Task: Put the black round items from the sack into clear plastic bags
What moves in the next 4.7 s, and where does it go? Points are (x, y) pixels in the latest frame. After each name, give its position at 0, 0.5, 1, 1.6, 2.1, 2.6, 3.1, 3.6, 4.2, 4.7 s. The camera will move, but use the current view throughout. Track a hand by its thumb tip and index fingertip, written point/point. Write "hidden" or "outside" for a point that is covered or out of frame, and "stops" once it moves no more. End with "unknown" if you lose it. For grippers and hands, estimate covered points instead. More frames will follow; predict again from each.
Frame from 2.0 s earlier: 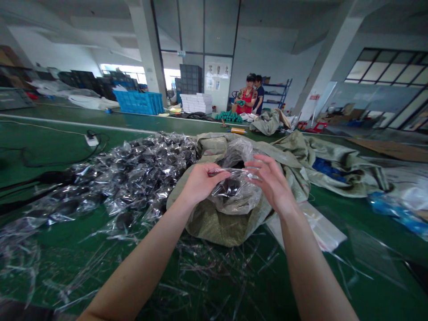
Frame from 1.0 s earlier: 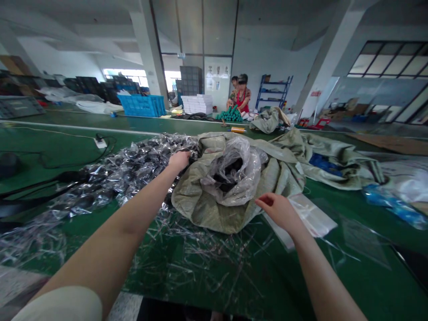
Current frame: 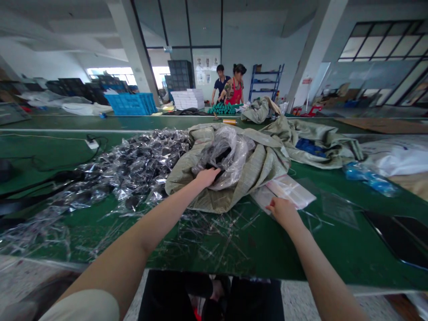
black round item: hidden (206, 174) (212, 196) (212, 199) (212, 199) hidden hidden hidden (214, 194) (220, 183)
small clear plastic bag: (272, 196) (273, 198) (255, 206) (237, 215) (218, 217) (226, 210) (226, 202) (214, 192) (200, 183) (215, 180)
left hand: (214, 181)/(219, 174) (204, 169)/(208, 179) (212, 192)/(215, 197) (228, 213)/(233, 213) (220, 212)/(216, 215) (230, 205)/(221, 217) (222, 204)/(220, 212) (209, 196)/(206, 205) (190, 181)/(188, 188) (210, 182)/(206, 185)
right hand: (268, 207)/(271, 208) (278, 195)/(278, 196) (253, 185)/(260, 181) (236, 199)/(242, 201) (232, 204)/(230, 191) (232, 200)/(230, 202) (233, 195)/(232, 194) (223, 190)/(221, 192) (220, 201)/(212, 196) (221, 185)/(225, 182)

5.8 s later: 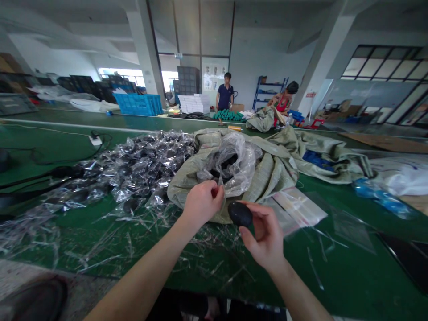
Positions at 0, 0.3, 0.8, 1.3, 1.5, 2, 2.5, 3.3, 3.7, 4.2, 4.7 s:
black round item: (240, 214) (230, 211) (231, 201) (231, 194) (232, 186) (230, 175) (231, 172) (226, 181) (219, 189) (218, 203) (222, 213)
small clear plastic bag: (221, 184) (220, 193) (225, 190) (228, 186) (229, 183) (230, 179) (232, 177) (229, 180) (225, 184) (217, 194) (221, 200)
left hand: (221, 188)/(217, 198) (226, 195)/(222, 201) (226, 188)/(221, 193) (224, 189)/(222, 193) (224, 185)/(223, 190) (223, 178)/(224, 186) (222, 173)/(220, 178) (220, 170)/(220, 178) (217, 173)/(217, 181) (217, 184)/(214, 182) (222, 181)/(220, 184)
right hand: (241, 226)/(248, 210) (232, 225)/(238, 208) (232, 209)/(232, 197) (233, 200)/(231, 189) (232, 193)/(233, 178) (238, 175)/(232, 173) (239, 161)/(239, 165) (237, 168)/(236, 170) (234, 167)/(233, 169) (223, 182)/(223, 185) (222, 207)/(231, 204)

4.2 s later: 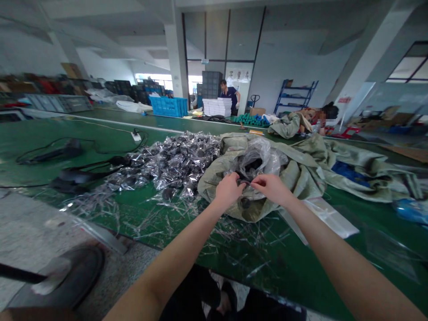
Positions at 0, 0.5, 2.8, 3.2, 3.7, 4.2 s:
black round item: (245, 202) (248, 212) hidden (250, 208) (248, 208) (249, 205)
small clear plastic bag: (245, 193) (248, 200) (246, 198) (249, 203) stops
left hand: (245, 184)/(242, 182) (250, 182)/(247, 185) (215, 166)/(217, 168) (239, 199)/(240, 196) stops
right hand: (252, 184)/(251, 187) (250, 206)/(258, 204) unknown

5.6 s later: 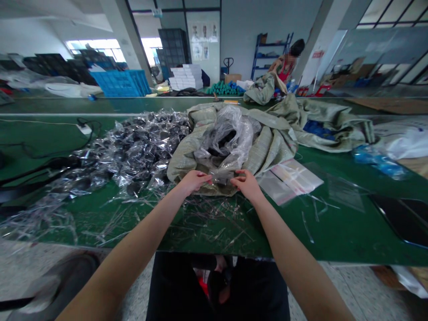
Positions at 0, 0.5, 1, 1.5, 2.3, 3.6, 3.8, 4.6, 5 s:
small clear plastic bag: hidden hidden hidden hidden (272, 183) (248, 184) (238, 187) (225, 188) (228, 195)
left hand: (215, 177)/(210, 183) (213, 184)/(211, 185) (217, 183)/(215, 183) (219, 182)/(214, 180) (217, 153)/(216, 153) (242, 181)/(244, 184) (233, 179)/(232, 188) (223, 176)/(214, 190) (225, 182)/(219, 189)
right hand: (231, 180)/(235, 173) (230, 186)/(233, 174) (228, 185)/(227, 183) (225, 181)/(229, 183) (269, 194)/(270, 195) (252, 167)/(255, 169) (245, 175)/(248, 168) (232, 192)/(223, 189) (226, 188)/(227, 191)

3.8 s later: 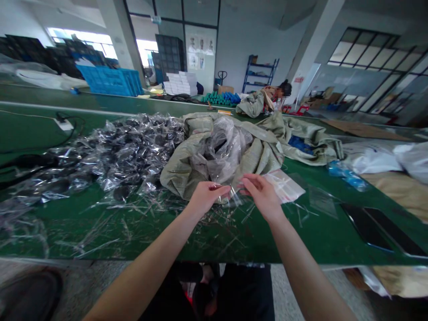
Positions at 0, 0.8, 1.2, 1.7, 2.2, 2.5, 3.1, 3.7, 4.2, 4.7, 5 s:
black round item: hidden hidden hidden (210, 175) (210, 175) (210, 175) (214, 173) (218, 182) (216, 185) (215, 182) (218, 177)
small clear plastic bag: (232, 194) (221, 195) (223, 201) (219, 194) (214, 187) (203, 186) (199, 184) (209, 174) (211, 178) (213, 176) (217, 174)
left hand: (230, 187)/(228, 195) (220, 183)/(210, 197) (223, 189)/(216, 196) (212, 193)/(209, 200) (211, 190)/(206, 201) (196, 190)/(191, 203) (190, 178)/(187, 186) (206, 173)/(200, 181) (212, 177)/(207, 181) (208, 176)/(206, 185) (208, 171)/(209, 180)
right hand: (242, 184)/(243, 177) (229, 199)/(221, 196) (223, 195)/(224, 197) (226, 189)/(227, 191) (222, 188)/(224, 191) (216, 196)/(217, 197) (216, 176)/(214, 173) (221, 188)/(224, 185) (223, 196)/(215, 187) (224, 190)/(216, 179) (224, 181)/(220, 166)

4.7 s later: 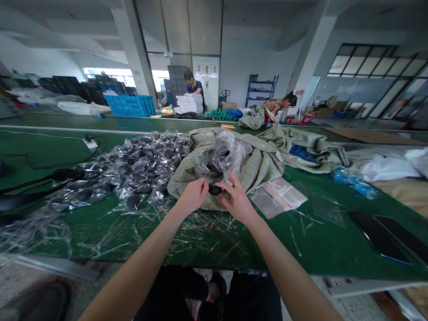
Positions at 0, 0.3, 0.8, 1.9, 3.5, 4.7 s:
black round item: (215, 189) (218, 184) (215, 179) (210, 202) (204, 200) (205, 203)
small clear plastic bag: (214, 184) (217, 183) (216, 179) (211, 197) (202, 195) (205, 197)
left hand: (208, 183)/(207, 191) (209, 179)/(210, 187) (207, 174)/(207, 179) (208, 185)/(204, 187) (204, 181)/(203, 186) unknown
right hand: (223, 196)/(216, 186) (223, 188)/(219, 175) (222, 169)/(222, 172) (213, 182)/(212, 184) (200, 198)/(202, 197) (216, 188)/(216, 186)

